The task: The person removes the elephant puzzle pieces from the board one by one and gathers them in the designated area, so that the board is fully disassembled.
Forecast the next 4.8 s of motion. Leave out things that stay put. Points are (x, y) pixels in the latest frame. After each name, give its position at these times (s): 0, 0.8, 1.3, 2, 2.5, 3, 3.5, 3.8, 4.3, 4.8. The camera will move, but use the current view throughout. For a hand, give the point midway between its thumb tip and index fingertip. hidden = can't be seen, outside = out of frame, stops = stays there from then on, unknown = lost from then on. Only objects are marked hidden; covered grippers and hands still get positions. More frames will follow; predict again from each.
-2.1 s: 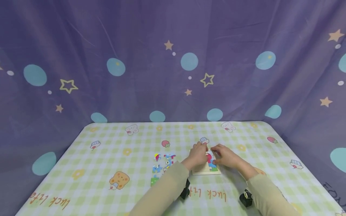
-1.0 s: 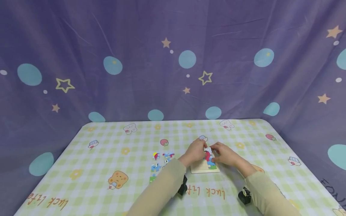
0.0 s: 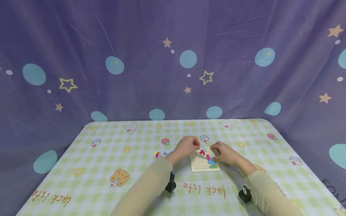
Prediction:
red and pale blue puzzle piece: (202, 151) (187, 151) (182, 152) stops
left hand: (196, 147) (181, 147) (177, 147) (176, 148) (176, 148) (176, 149) (181, 149) (190, 151) (203, 156) (204, 157)

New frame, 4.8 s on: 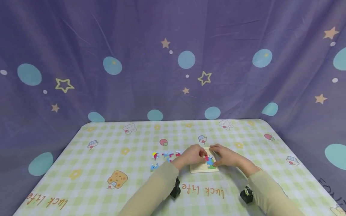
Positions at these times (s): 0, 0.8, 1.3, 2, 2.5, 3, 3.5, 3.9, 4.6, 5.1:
red and blue puzzle piece: (209, 158) (210, 158) (210, 158) (206, 159) (200, 159) (192, 159) (183, 159) (181, 161) stops
left hand: (203, 158) (204, 156) (204, 156) (201, 155) (195, 155) (186, 154) (178, 155) (176, 157) (176, 159) (175, 160)

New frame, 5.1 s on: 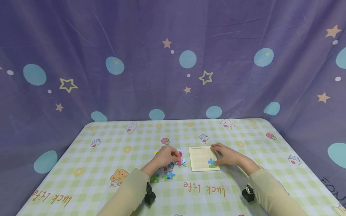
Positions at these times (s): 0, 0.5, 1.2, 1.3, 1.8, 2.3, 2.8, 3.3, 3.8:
left hand: (176, 159) (176, 159) (179, 157) (181, 157) (195, 157) (205, 159) stops

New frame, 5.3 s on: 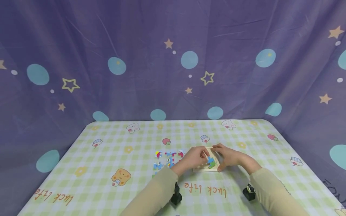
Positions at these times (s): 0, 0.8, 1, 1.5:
blue and green puzzle piece: (211, 163) (201, 160) (197, 160) (187, 162)
left hand: (203, 159) (195, 156) (192, 156) (182, 157)

